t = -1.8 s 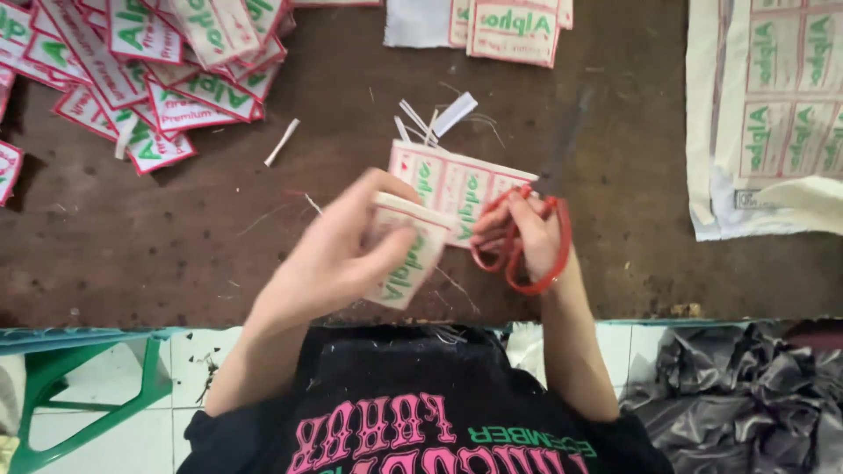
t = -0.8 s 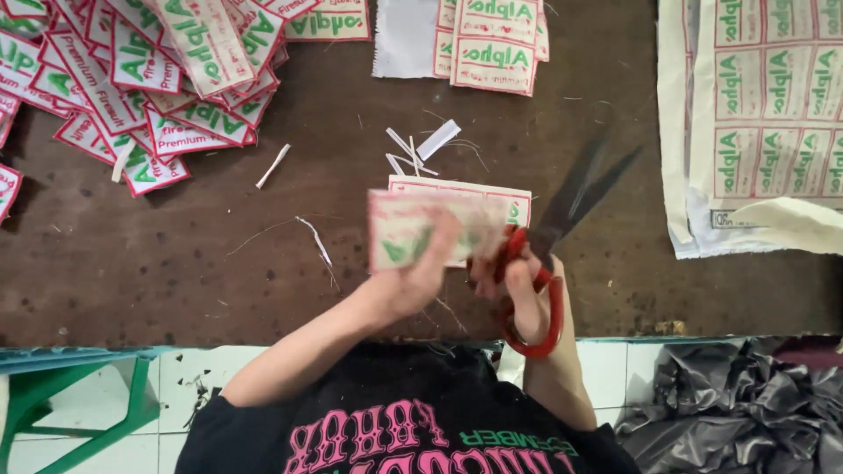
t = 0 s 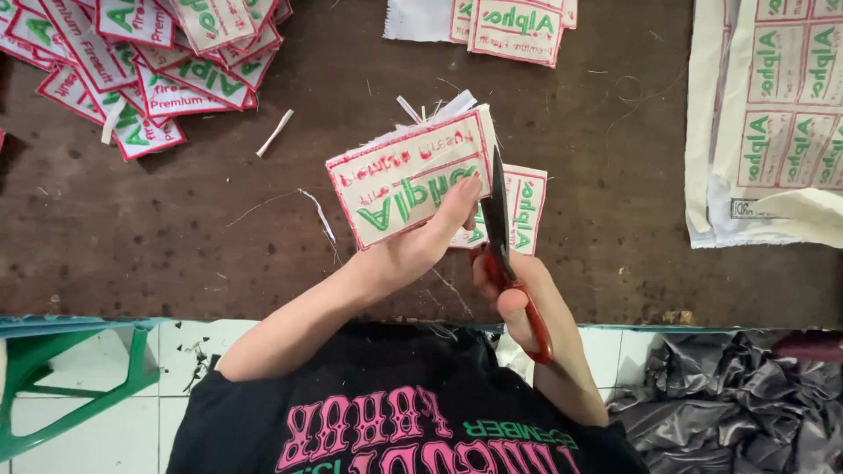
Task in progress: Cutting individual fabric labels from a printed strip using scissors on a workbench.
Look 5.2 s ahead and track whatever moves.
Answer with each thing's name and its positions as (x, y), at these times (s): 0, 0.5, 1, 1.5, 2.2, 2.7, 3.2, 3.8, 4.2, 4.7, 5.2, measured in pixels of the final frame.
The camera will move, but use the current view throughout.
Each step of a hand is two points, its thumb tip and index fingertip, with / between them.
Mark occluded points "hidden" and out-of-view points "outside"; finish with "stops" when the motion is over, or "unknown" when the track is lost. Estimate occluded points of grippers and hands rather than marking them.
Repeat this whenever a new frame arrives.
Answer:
red-handled scissors: (504, 257) (500, 254) (496, 251) (488, 247) (488, 253) (481, 261) (486, 258) (488, 246) (483, 246) (484, 247) (491, 246)
single Alpha fabric label: (412, 175) (411, 181) (410, 182) (414, 187) (417, 192) (392, 193) (405, 202) (415, 202) (412, 209) (417, 219) (422, 225)
left hand: (481, 191)/(482, 213) (471, 196)/(478, 193) (470, 207)/(478, 181) (473, 207)/(486, 176) (464, 186)/(462, 160) (442, 173)/(482, 139) (474, 168)/(506, 152) (458, 193)/(475, 198) (460, 202)/(468, 215) (468, 213)/(465, 238) (474, 217)/(468, 241)
right hand: (517, 305)/(469, 287) (520, 314)/(463, 288) (512, 302)/(473, 294) (501, 292)/(469, 289) (508, 306)/(451, 292) (488, 314)/(448, 272) (504, 317)/(441, 273) (505, 293)/(447, 274) (503, 302)/(450, 282) (496, 293)/(442, 262) (507, 288)/(470, 296)

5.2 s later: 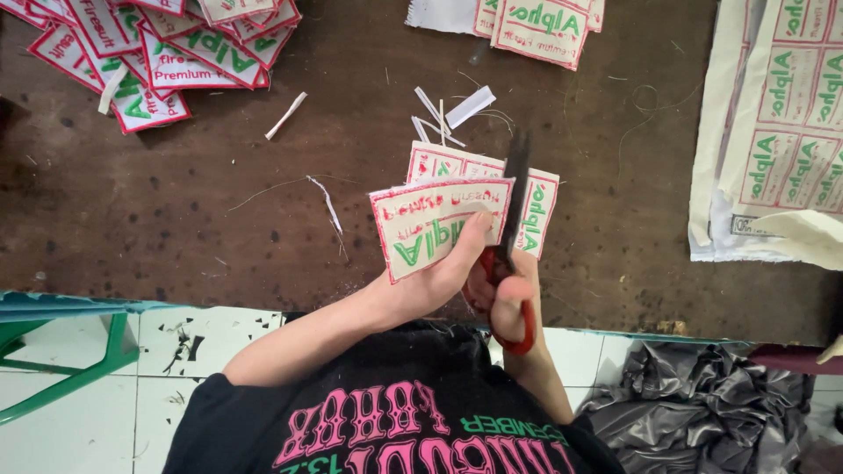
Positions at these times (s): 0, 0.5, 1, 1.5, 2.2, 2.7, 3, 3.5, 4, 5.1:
red-handled scissors: (506, 250) (537, 266) (521, 275) (506, 269) (503, 265) (498, 262) (502, 267) stops
single Alpha fabric label: (439, 224) (416, 186) (451, 143) (450, 135) (452, 138) (446, 137) (441, 138) (438, 144) (443, 159) (458, 195)
left hand: (493, 220)/(485, 243) (478, 199)/(464, 231) (478, 204)/(479, 207) (484, 197)/(479, 188) (483, 198)/(486, 181) (487, 204)/(486, 188) (491, 195)/(488, 187) (486, 206)/(488, 189) (489, 221)/(489, 202) (489, 214)/(490, 205)
right hand: (525, 295)/(478, 298) (579, 291)/(494, 306) (553, 316)/(479, 298) (533, 321)/(465, 291) (540, 326)/(463, 296) (516, 317)/(472, 299) (531, 331)/(458, 295) (518, 326)/(476, 302) (508, 315)/(478, 299) (519, 317)/(469, 290)

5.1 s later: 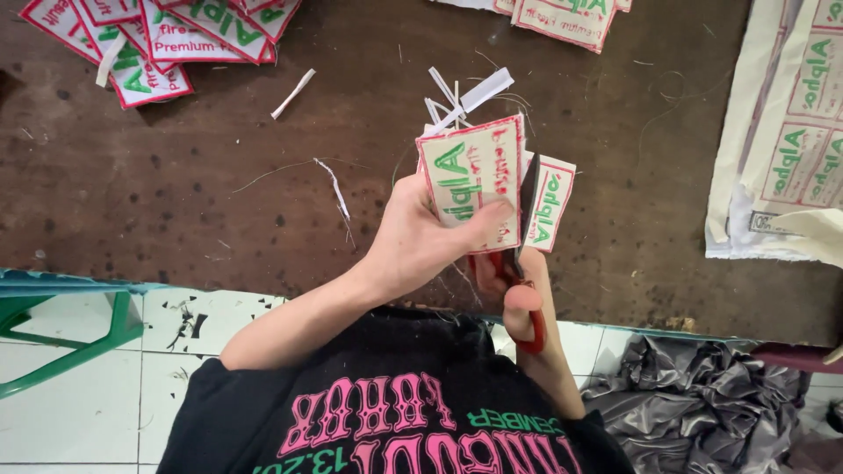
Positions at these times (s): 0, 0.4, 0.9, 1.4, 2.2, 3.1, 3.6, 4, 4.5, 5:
red-handled scissors: (519, 257) (518, 255) (523, 257) (533, 254) (549, 249) (525, 263) (560, 244) (550, 243) (549, 254) (579, 285)
single Alpha fabric label: (474, 184) (474, 187) (479, 217) (487, 239) (475, 225) (478, 246) (452, 175) (482, 173) (360, 10) hidden
left hand: (506, 206)/(507, 196) (501, 189)/(501, 163) (511, 210)/(513, 185) (513, 228)/(514, 211) (435, 190)/(446, 153) (482, 208)/(494, 194) (459, 213)/(480, 197) (464, 248)/(472, 240) (351, 59)/(356, 48) (461, 183)/(416, 157)
right hand: (533, 314)/(478, 282) (515, 313)/(492, 294) (524, 315)/(485, 295) (508, 254)/(465, 227) (488, 251)/(491, 237) (520, 336)/(443, 244) (587, 286)/(510, 271) (566, 289)/(507, 275) (564, 290)/(503, 277) (598, 328)/(535, 308)

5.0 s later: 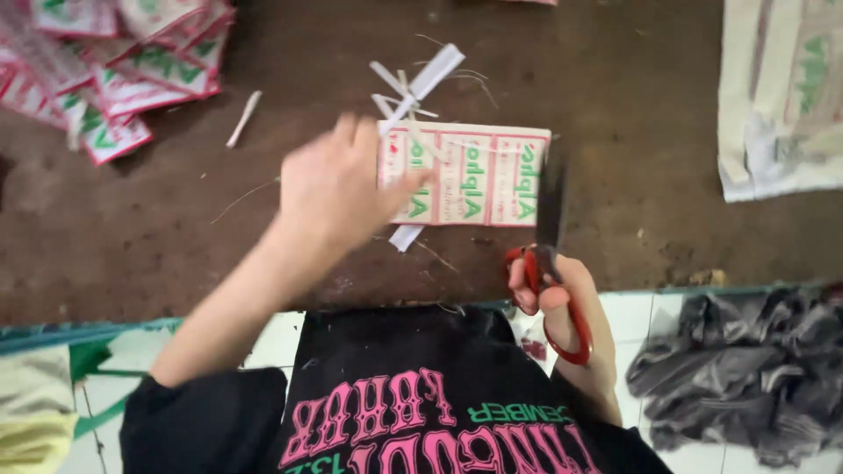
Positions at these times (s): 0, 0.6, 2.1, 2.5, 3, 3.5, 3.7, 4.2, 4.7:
red-handled scissors: (545, 257) (512, 263) (503, 287) (501, 286) (495, 269) (488, 268) (487, 272) (483, 273) (475, 261)
strip of Alpha fabric labels: (465, 175) (485, 172) (463, 106) (457, 123) (453, 134) (443, 133) (449, 132) (450, 147) (456, 129)
left hand: (415, 167)/(365, 147) (444, 196)/(398, 184) (426, 165)/(422, 156) (444, 181)/(449, 203) (452, 193)/(453, 197) (444, 195)/(449, 197) (444, 203)/(452, 205) (446, 217)/(451, 212) (439, 178)/(445, 146)
right hand: (560, 301)/(510, 287) (525, 296)/(476, 303) (536, 313)/(474, 330) (533, 319)/(474, 321) (516, 322)/(468, 305) (508, 321)/(472, 310) (498, 336)/(471, 316) (508, 338)/(461, 312) (491, 325)/(457, 300)

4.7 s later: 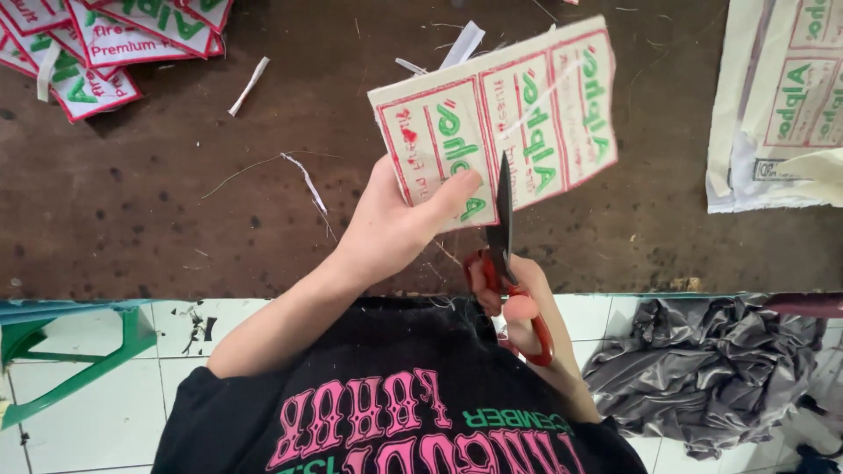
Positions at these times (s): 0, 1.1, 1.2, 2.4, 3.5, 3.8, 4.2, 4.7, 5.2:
red-handled scissors: (503, 259) (494, 244) (495, 243) (495, 237) (498, 235) (493, 234) (500, 231) (498, 248) (516, 239)
strip of Alpha fabric labels: (495, 126) (503, 125) (499, 124) (527, 156) (545, 180) (547, 189) (587, 185) (526, 173) (526, 173)
single Alpha fabric label: hidden hidden hidden hidden hidden hidden (464, 213) (433, 217) (413, 237)
left hand: (482, 176)/(486, 144) (478, 179)/(479, 147) (479, 182)/(481, 151) (477, 164)/(433, 177) (484, 174)/(436, 189) (483, 174)/(436, 188) (493, 187)/(457, 195) (454, 199)/(452, 199) (440, 226)/(443, 214)
right hand: (529, 324)/(477, 296) (516, 297)/(480, 293) (515, 295)/(478, 292) (507, 275)/(490, 281) (508, 274)/(474, 264) (510, 272)/(455, 249) (525, 265)/(462, 223) (561, 268)/(480, 307) (569, 234)/(496, 284)

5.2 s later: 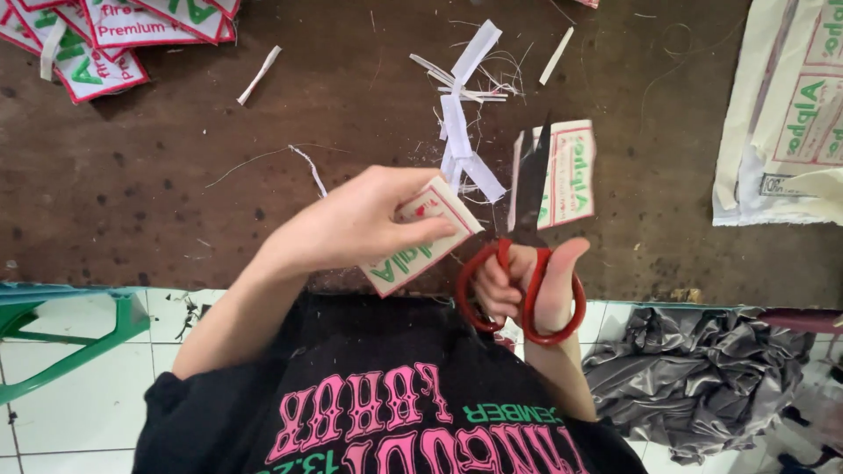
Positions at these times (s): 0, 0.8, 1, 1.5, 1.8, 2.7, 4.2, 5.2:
red-handled scissors: (523, 244) (503, 264) (501, 264) (496, 263) (491, 259) stops
single Alpha fabric label: (421, 237) (402, 220) (401, 220) (397, 219) (397, 219) (397, 225) (407, 248) (407, 252)
left hand: (450, 227)/(453, 215) (458, 210)/(401, 205) (457, 208)/(399, 200) (457, 205)/(390, 197) (460, 206)/(398, 204) (458, 214)/(395, 202) (465, 194)/(400, 221) (465, 209)/(401, 225)
right hand: (578, 242)/(499, 287) (539, 322)/(495, 307) (535, 320)/(499, 309) (525, 316)/(503, 305) (519, 313)/(498, 310) (512, 310)/(495, 299) (494, 304)/(488, 296) (501, 301)/(490, 303)

